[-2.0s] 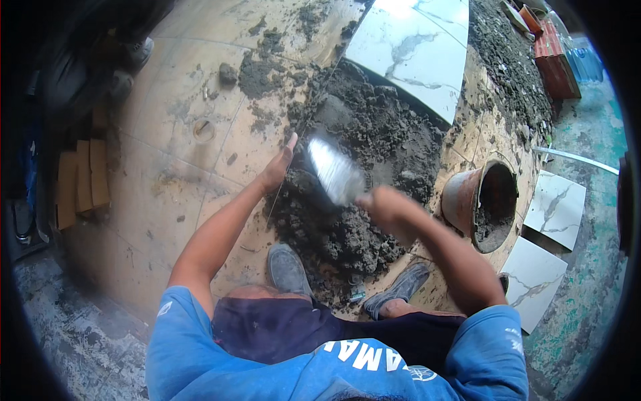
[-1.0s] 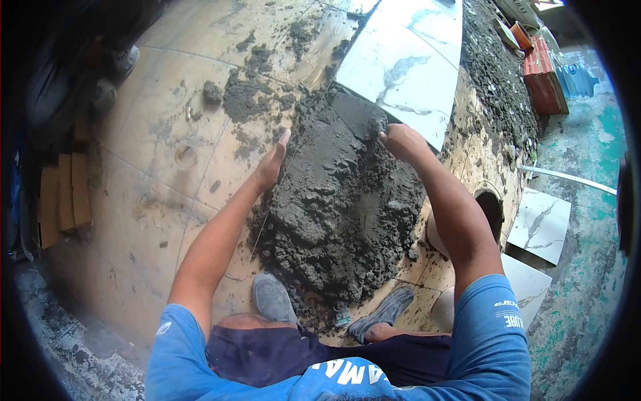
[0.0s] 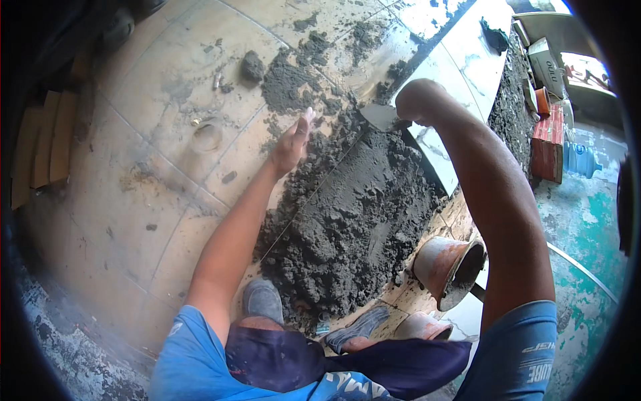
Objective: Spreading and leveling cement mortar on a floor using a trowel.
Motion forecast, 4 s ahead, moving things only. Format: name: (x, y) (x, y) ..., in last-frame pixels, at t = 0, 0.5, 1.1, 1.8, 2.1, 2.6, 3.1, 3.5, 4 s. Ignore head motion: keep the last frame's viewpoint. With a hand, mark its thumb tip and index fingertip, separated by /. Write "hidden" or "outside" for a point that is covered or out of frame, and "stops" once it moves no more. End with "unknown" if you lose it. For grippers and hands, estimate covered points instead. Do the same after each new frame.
metal trowel with wooden handle: (382, 117) (312, 197) (401, 165) (361, 174) (333, 239) (399, 164) (412, 210) (484, 279) (440, 298)
left hand: (301, 116)/(307, 112) (270, 113)/(285, 106) (247, 145)/(261, 131) unknown
right hand: (408, 117)/(410, 115) (328, 212)/(360, 204) (417, 190)/(423, 195) (381, 196)/(384, 201) (366, 248)/(369, 250) (416, 193)/(412, 189) (426, 235)/(424, 232) (468, 316)/(474, 310) (426, 321)/(416, 326)

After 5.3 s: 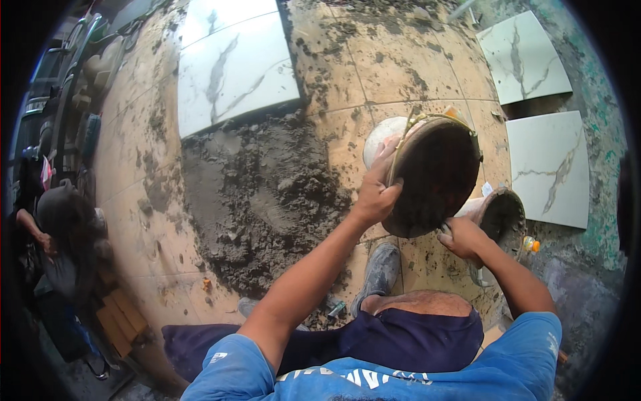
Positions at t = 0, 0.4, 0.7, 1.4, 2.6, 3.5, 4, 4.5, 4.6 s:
metal trowel with wooden handle: (431, 206) (406, 187) (408, 161) (251, 113) (274, 133) (240, 157) (263, 163) (301, 156) (351, 107)
mortar bucket with yellow handle: (426, 173) (419, 159) (401, 142) (379, 138) stops
left hand: (399, 182)/(399, 146) (391, 163)/(381, 138) (369, 135)/(368, 127) (232, 288)/(239, 264) (236, 307)/(241, 287) (243, 305)/(248, 287) (231, 296)/(235, 278) (225, 264)/(235, 244) (233, 248)/(244, 229)
right hand: (443, 237)/(448, 232) (417, 214)/(423, 215) (437, 204)/(447, 209) (301, 137)/(308, 133) (295, 143)/(313, 143) (259, 168)/(272, 179) (283, 172)/(306, 178) (347, 189)/(365, 179) (400, 185)/(412, 163)

